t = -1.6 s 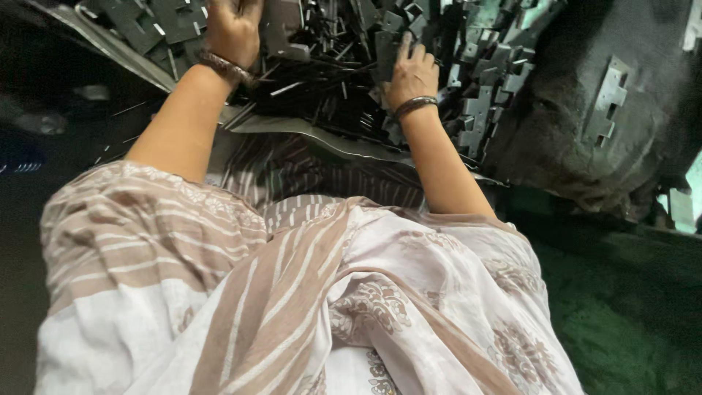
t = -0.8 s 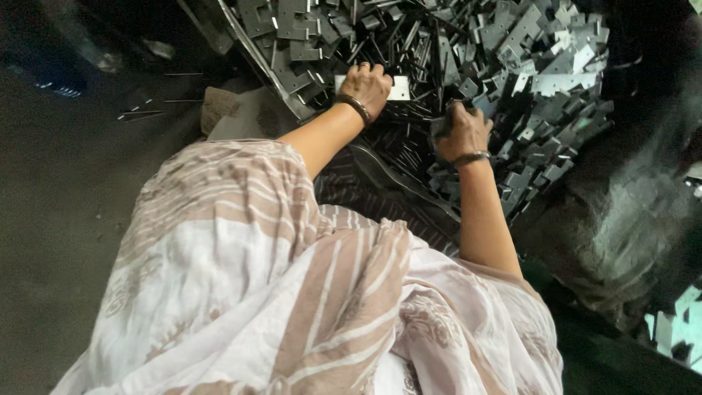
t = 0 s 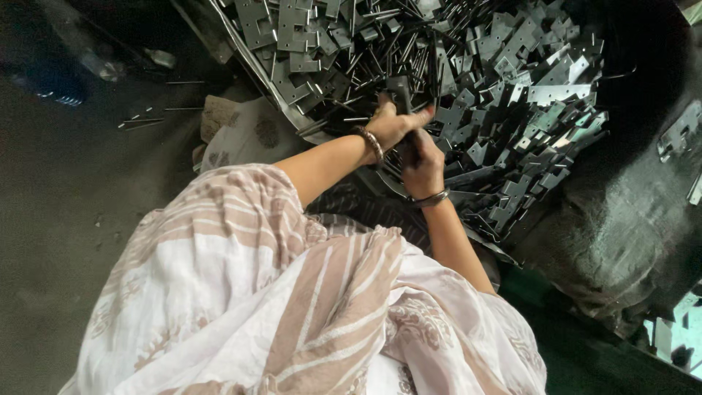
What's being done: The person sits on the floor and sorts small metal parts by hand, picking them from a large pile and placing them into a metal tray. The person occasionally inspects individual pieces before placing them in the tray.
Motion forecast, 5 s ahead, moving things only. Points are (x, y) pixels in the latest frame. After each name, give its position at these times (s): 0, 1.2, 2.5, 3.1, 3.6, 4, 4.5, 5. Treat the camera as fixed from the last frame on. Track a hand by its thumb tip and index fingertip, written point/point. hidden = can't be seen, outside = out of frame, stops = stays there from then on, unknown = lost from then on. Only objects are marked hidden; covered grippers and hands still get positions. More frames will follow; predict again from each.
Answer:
notched metal hinge leaf: (399, 101) (616, 213) hidden hidden hidden hidden hidden hidden
notched metal hinge leaf: (408, 126) (625, 218) hidden hidden hidden hidden hidden hidden
notched metal hinge leaf: hidden (356, 93) (393, 80) (399, 118) (437, 134) (523, 168) (649, 200) (640, 210)
notched metal hinge leaf: hidden hidden (506, 186) (481, 141) (453, 139) (537, 174) (654, 202) (651, 215)
left hand: (428, 105)/(410, 110) (344, 96)/(330, 54) (384, 79)/(391, 76) (410, 101)/(418, 99) (433, 129)/(421, 125) (298, 113)/(292, 80) (339, 98)/(344, 91) (349, 97)/(358, 70)
right hand: (408, 141)/(409, 122) (503, 135)/(543, 110) (537, 166)/(527, 162) (476, 143)/(508, 104) (446, 157)/(453, 126) (521, 196)/(530, 170) (623, 215)/(654, 194) (504, 184)/(529, 190)

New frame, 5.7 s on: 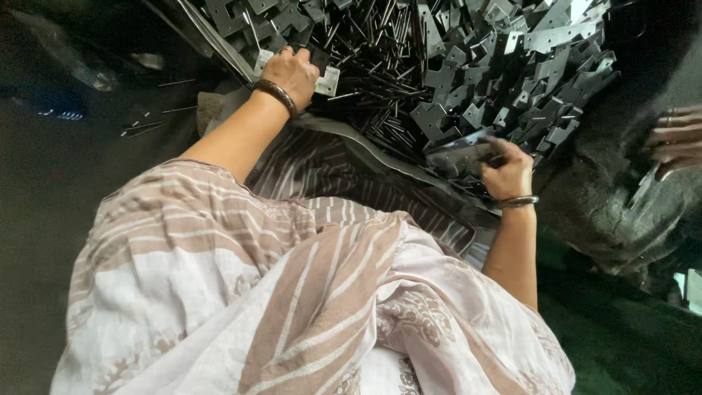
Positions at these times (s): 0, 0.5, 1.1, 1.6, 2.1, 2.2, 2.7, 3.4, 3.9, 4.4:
notched metal hinge leaf: (301, 72) (326, 75) (444, 129) (665, 137) (665, 140) (665, 140) (665, 140) hidden hidden hidden
notched metal hinge leaf: (462, 153) (470, 124) (455, 129) (678, 144) (677, 146) (677, 146) (677, 146) hidden hidden hidden
notched metal hinge leaf: hidden hidden hidden hidden (288, 69) (301, 66) (362, 11) outside (409, 121) (452, 101)
notched metal hinge leaf: hidden hidden hidden hidden hidden hidden (503, 114) (498, 138) (416, 133) (469, 96)
left hand: (300, 81)/(300, 75) (339, 44)/(349, 42) (314, 86)/(325, 65) (264, 90)/(283, 63) (271, 90)/(284, 63) (291, 69)/(297, 54) outside (384, 9)/(384, 3) (435, 84)/(442, 107) (268, 26)/(270, 9)
right hand: (477, 161)/(483, 137) (460, 147)/(474, 115) (459, 156)/(454, 120) (639, 154)/(683, 140) (482, 144)/(484, 115) (463, 143)/(456, 118) (486, 125)/(494, 118) (494, 139)/(494, 124) (414, 143)/(419, 108) (476, 133)/(486, 103)

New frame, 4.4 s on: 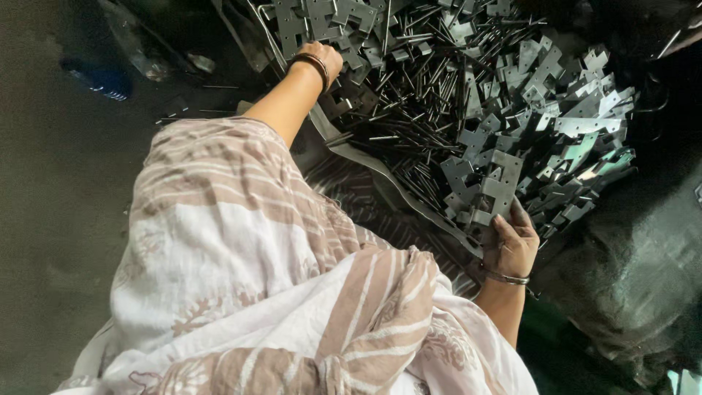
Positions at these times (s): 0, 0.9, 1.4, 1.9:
notched metal hinge leaf: (486, 191) (588, 233) (677, 239) (657, 264)
notched metal hinge leaf: (502, 191) (607, 237) (682, 241) (669, 273)
notched metal hinge leaf: hidden (416, 144) (399, 128) (417, 122)
left hand: (320, 82)/(324, 68) (404, 188)/(419, 156) (428, 180)/(434, 164) (444, 171)/(449, 160)
right hand: (496, 219)/(507, 193) (574, 265)/(587, 241) (646, 263)/(689, 243) (486, 182)/(505, 166)

